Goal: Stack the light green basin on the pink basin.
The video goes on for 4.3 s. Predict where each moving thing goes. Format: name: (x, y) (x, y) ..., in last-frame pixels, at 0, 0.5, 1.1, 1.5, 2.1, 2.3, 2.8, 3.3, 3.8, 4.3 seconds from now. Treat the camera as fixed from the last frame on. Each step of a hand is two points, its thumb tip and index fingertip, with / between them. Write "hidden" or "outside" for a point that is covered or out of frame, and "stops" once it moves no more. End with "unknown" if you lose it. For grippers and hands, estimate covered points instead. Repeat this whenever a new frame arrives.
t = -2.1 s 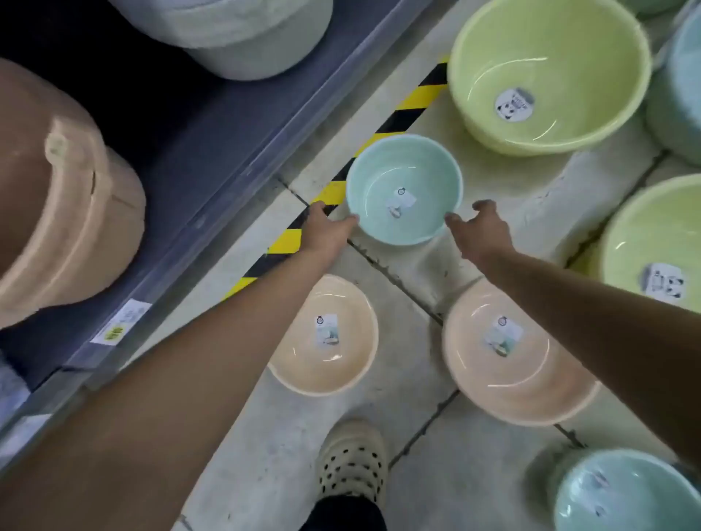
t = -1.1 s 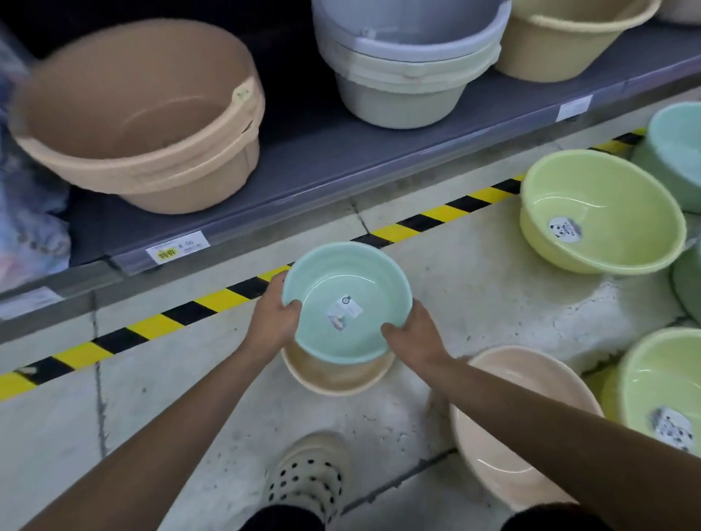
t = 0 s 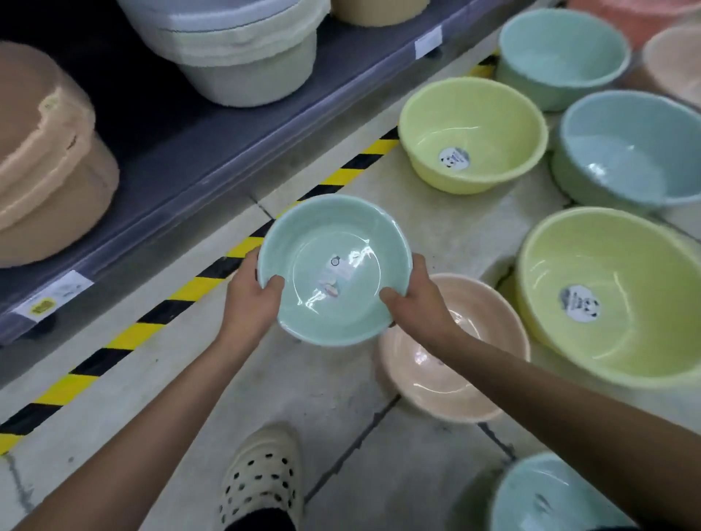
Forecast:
small mint green basin: (334, 269) (603, 375) outside outside outside outside outside outside outside outside
left hand: (275, 281)/(281, 252) (513, 334)/(549, 311) (527, 500)/(557, 450) (513, 492)/(551, 461) outside outside outside outside outside outside
right hand: (389, 292)/(397, 262) (667, 439)/(678, 403) outside outside outside outside unknown

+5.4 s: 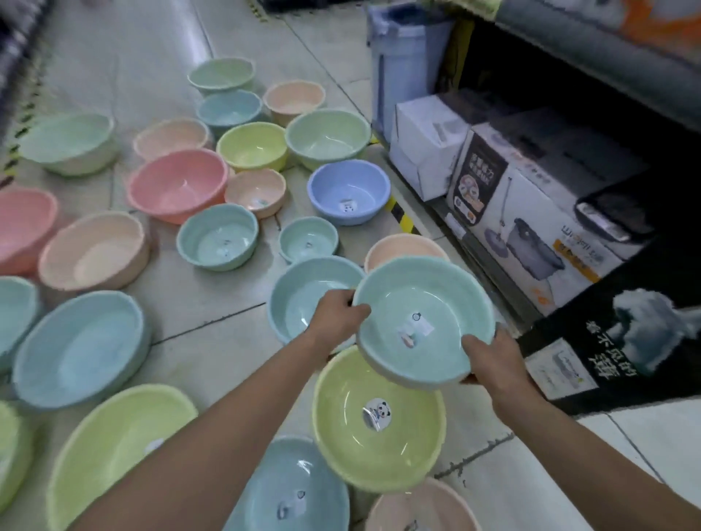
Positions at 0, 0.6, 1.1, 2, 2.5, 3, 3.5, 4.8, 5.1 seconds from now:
small mint green basin: (424, 320) hidden hidden outside (275, 146) (296, 215) (283, 198) (555, 470) (551, 486)

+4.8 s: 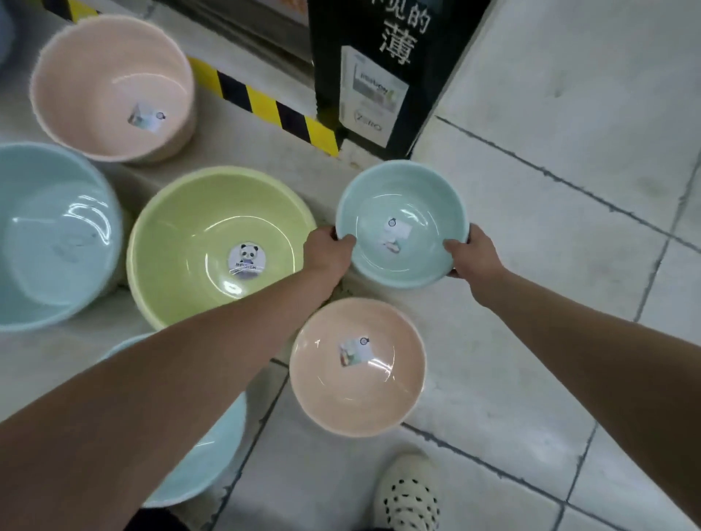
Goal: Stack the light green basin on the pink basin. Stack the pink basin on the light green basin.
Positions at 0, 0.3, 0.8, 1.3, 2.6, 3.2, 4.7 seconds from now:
small mint green basin: (402, 223) (408, 242) (389, 241) stops
pale pink basin: (357, 367) (357, 367) (365, 403) (169, 425) outside outside hidden
left hand: (351, 240)/(353, 239) (365, 246)/(358, 253) (295, 394)/(302, 387) outside outside outside unknown
right hand: (451, 244)/(448, 230) (430, 270)/(442, 260) (409, 417)/(412, 398) (151, 458)/(131, 423) outside outside unknown

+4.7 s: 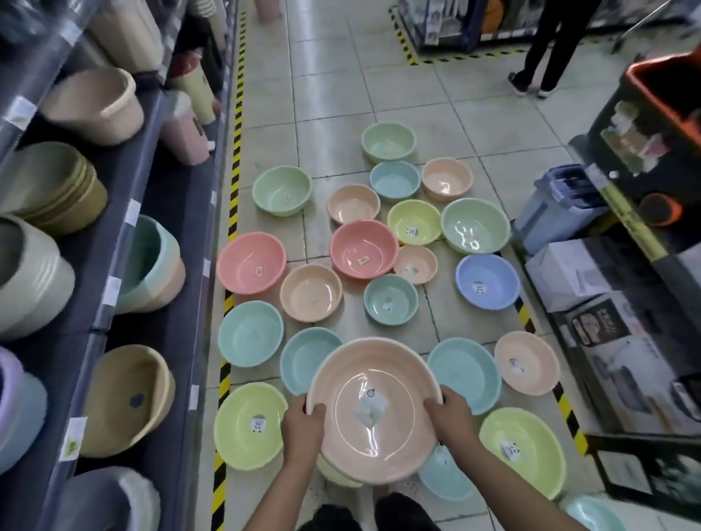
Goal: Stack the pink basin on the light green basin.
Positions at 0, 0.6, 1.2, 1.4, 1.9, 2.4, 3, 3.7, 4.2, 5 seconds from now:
pale pink basin: (375, 409) (344, 315) (431, 230) (433, 233) (422, 251) (432, 268) (442, 254) (450, 345) (505, 488) outside
left hand: (321, 409)/(325, 407) (306, 307)/(311, 298) (397, 236)/(399, 235) (405, 238)/(402, 240) (404, 255)/(403, 253) (412, 268)/(415, 263) (417, 261)/(419, 256) (413, 339)/(419, 331) (462, 462)/(468, 456) outside
right hand: (430, 405)/(422, 400) (398, 341)/(394, 335) (458, 254)/(457, 251) (455, 253)/(453, 253) (442, 272)/(438, 271) (446, 290)/(449, 289) (459, 274)/(459, 271) (473, 378)/(478, 368) outside/(532, 525) outside

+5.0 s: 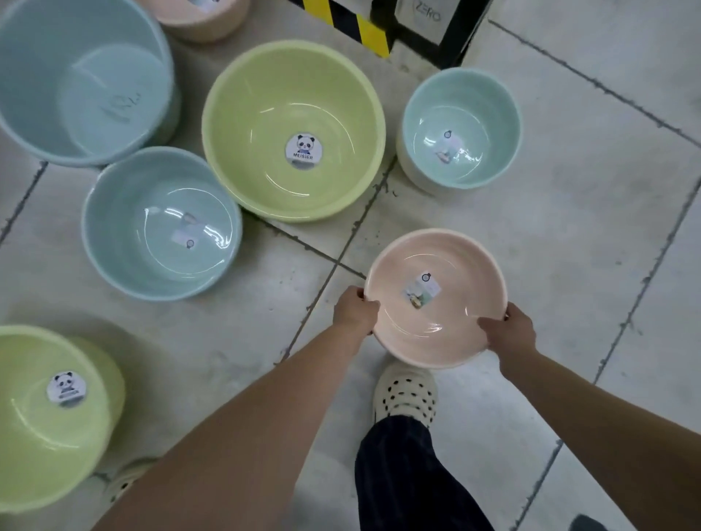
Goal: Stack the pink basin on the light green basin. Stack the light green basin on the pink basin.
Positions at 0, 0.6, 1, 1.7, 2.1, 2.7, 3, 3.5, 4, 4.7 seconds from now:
pale pink basin: (436, 297) (394, 268) stops
blue-green basin: (162, 223) (162, 223) (177, 222) outside hidden outside outside outside outside outside
left hand: (373, 303)/(371, 297) (188, 247)/(191, 254) (137, 274)/(126, 270) outside unknown
right hand: (483, 323)/(485, 307) (366, 252)/(388, 234) (208, 239)/(232, 237) outside unknown

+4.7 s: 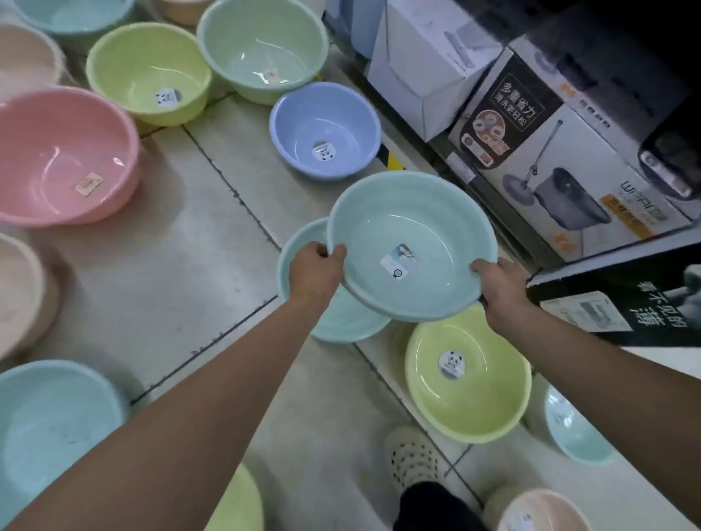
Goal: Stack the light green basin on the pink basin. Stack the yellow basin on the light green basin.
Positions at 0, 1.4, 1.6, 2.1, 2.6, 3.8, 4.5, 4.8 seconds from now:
blue-green basin: (412, 245) (439, 237) (440, 241) (440, 241) (440, 241) hidden hidden hidden
yellow basin with panda sticker: (468, 374) (468, 374) (468, 374) (469, 390) (335, 386) outside outside outside
left hand: (344, 245)/(340, 258) (402, 232)/(388, 226) (418, 257)/(410, 241) (414, 373)/(419, 358) (238, 394)/(242, 374) outside outside outside
right hand: (471, 268)/(471, 262) (472, 254)/(468, 258) (487, 285)/(487, 286) (505, 355)/(510, 353) (374, 326)/(365, 315) (207, 496)/(196, 484) outside outside

